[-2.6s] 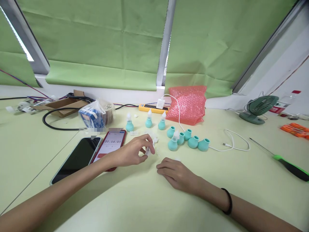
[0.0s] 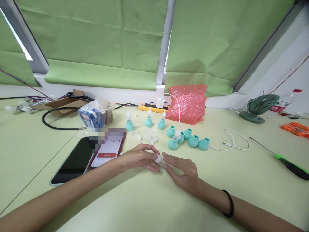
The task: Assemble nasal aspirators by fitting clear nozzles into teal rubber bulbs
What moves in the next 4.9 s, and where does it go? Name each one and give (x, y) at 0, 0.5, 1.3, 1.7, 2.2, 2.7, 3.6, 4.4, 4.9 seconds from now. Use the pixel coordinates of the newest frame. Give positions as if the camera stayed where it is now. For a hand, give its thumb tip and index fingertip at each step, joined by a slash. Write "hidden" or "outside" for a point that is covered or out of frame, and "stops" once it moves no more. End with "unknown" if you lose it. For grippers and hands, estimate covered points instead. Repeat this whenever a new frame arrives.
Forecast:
clear plastic nozzle connector: (159, 160) (159, 159) (160, 157) (161, 158) (161, 159) (161, 159) (162, 160) (165, 162) (165, 165)
left hand: (162, 159)/(161, 157) (160, 156)/(160, 154) (161, 153)/(157, 156) (162, 156)/(160, 158) (161, 159)/(165, 155) (162, 160)/(165, 155) (165, 162)/(162, 157) (165, 170)/(170, 153) (163, 171)/(171, 155)
right hand: (167, 166)/(163, 159) (166, 171)/(164, 156) (165, 166)/(163, 156) (166, 165)/(166, 156) (166, 164)/(167, 153) (166, 164)/(165, 158) (166, 165)/(164, 158) (168, 163)/(163, 166) (166, 164)/(165, 169)

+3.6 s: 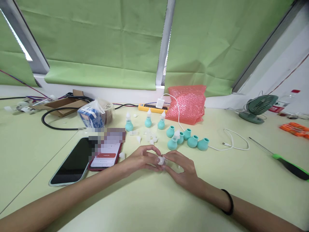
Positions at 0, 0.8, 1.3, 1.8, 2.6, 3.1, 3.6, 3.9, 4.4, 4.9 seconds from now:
clear plastic nozzle connector: (161, 160) (164, 162) (165, 165) (164, 166) (164, 166) (161, 155) (155, 149) (154, 151) (156, 154) (156, 154)
teal rubber bulb: (187, 134) (187, 134) (187, 134) (187, 134) (187, 134) (187, 134) hidden hidden hidden (192, 129)
left hand: (165, 162)/(161, 157) (165, 170)/(169, 153) (162, 171)/(170, 155) (161, 171)/(171, 158) (160, 170)/(171, 158) (160, 165)/(163, 149) (155, 156)/(157, 144) (152, 156)/(156, 149) (151, 159)/(161, 153) (152, 158)/(161, 153)
right hand: (165, 165)/(163, 158) (167, 163)/(163, 166) (165, 164)/(164, 169) (167, 168)/(164, 169) (166, 168)/(164, 167) (182, 151)/(182, 149) (185, 140)/(185, 136) (187, 139)/(185, 136) (189, 136)/(185, 136) (198, 132)/(196, 130)

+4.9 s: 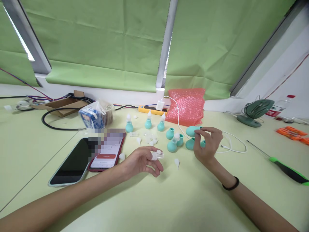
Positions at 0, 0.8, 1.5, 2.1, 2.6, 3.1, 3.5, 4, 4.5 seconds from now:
clear plastic nozzle connector: (156, 155) (158, 155) (160, 156) (162, 163) (161, 161) (159, 156) (159, 161) (159, 166) (159, 168)
teal rubber bulb: (192, 131) (167, 164) (166, 164) (167, 169) (169, 165) (170, 164) (173, 165) (174, 169) (173, 169)
left hand: (152, 159)/(161, 154) (156, 156)/(162, 151) (162, 162)/(162, 151) (163, 165)/(166, 163) (162, 165)/(164, 160) (164, 163)/(161, 157) (162, 166)/(163, 163) (162, 171)/(161, 173) (162, 172)/(163, 173)
right hand: (198, 134)/(196, 132) (167, 169)/(167, 157) (166, 169)/(165, 158) (164, 173)/(163, 161) (166, 168)/(163, 159) (166, 167)/(164, 158) (169, 167)/(165, 159) (165, 173)/(165, 163) (164, 174)/(163, 163)

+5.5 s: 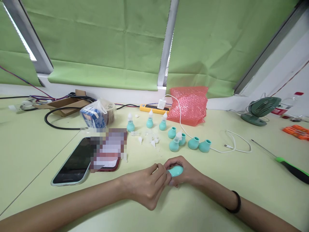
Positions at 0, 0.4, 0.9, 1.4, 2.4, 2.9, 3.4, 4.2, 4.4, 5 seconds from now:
clear plastic nozzle connector: hidden hidden hidden (163, 173) (167, 191) (167, 190) (167, 190) (167, 190) (167, 190) (167, 176)
teal rubber bulb: (176, 171) (177, 173) (177, 174) (178, 181) (179, 187) (179, 187) (179, 187) (179, 186) (179, 187) (178, 182)
left hand: (160, 185)/(166, 177) (165, 190)/(168, 184) (165, 186)/(170, 180) (161, 173)/(164, 167) (132, 159)/(141, 162) (128, 162)/(139, 162) (129, 161)/(140, 163) (125, 161)/(136, 159) (127, 157)/(135, 159) (138, 161)/(150, 160)
right hand: (169, 187)/(165, 173) (172, 191)/(167, 175) (173, 189)/(168, 174) (169, 180)/(166, 177) (175, 200)/(167, 190) (175, 200)/(167, 188) (175, 198)/(167, 188) (175, 200)/(167, 188) (175, 200)/(167, 187) (169, 181)/(168, 177)

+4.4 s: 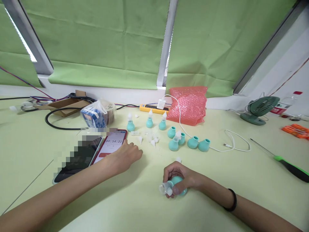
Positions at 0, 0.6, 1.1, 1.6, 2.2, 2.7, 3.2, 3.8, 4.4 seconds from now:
clear plastic nozzle connector: (166, 188) (166, 175) (166, 165) (165, 168) (163, 170) (163, 172) (163, 169) (182, 146) (188, 144)
teal rubber bulb: (178, 185) (177, 180) (176, 175) (176, 176) (174, 177) (174, 177) (174, 176) (188, 154) (183, 152)
white silicone nozzle tip: hidden hidden (160, 160) (158, 162) (156, 166) (158, 169) (157, 165) (180, 140) (190, 139)
left hand: (126, 156)/(135, 158) (138, 160)/(149, 159) (159, 162)/(157, 159) (159, 167)/(161, 161) (158, 171)/(161, 169) (158, 175)/(160, 174) (159, 172)/(161, 170) (152, 152)/(160, 142) (144, 150)/(155, 142)
right hand: (174, 197)/(166, 185) (168, 179)/(167, 175) (168, 171)/(165, 167) (165, 176)/(163, 171) (163, 177)/(160, 173) (163, 180)/(159, 177) (163, 177)/(160, 178) (179, 151)/(180, 145) (184, 144)/(184, 144)

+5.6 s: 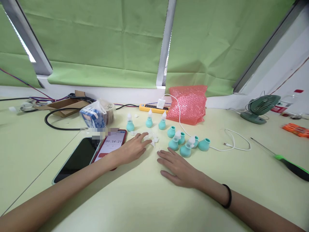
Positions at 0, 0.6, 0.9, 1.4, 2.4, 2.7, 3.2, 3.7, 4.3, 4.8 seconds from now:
clear plastic nozzle connector: hidden (149, 155) (153, 162) (160, 167) stops
left hand: (145, 147)/(153, 142) (148, 159)/(152, 159) (152, 166)/(156, 164) (159, 170)/(162, 169) (160, 169)/(163, 165) (159, 170)/(160, 167) (159, 169)/(160, 168) (159, 169)/(160, 170) (159, 170)/(161, 170) (160, 170)/(161, 167)
right hand: (163, 172)/(157, 162) (167, 161)/(160, 160) (167, 162)/(161, 161) (167, 165)/(164, 166) (166, 173)/(161, 174) (165, 174)/(161, 174) (166, 174)/(162, 172) (166, 176)/(162, 173) (167, 175)/(161, 169) (169, 176)/(162, 173)

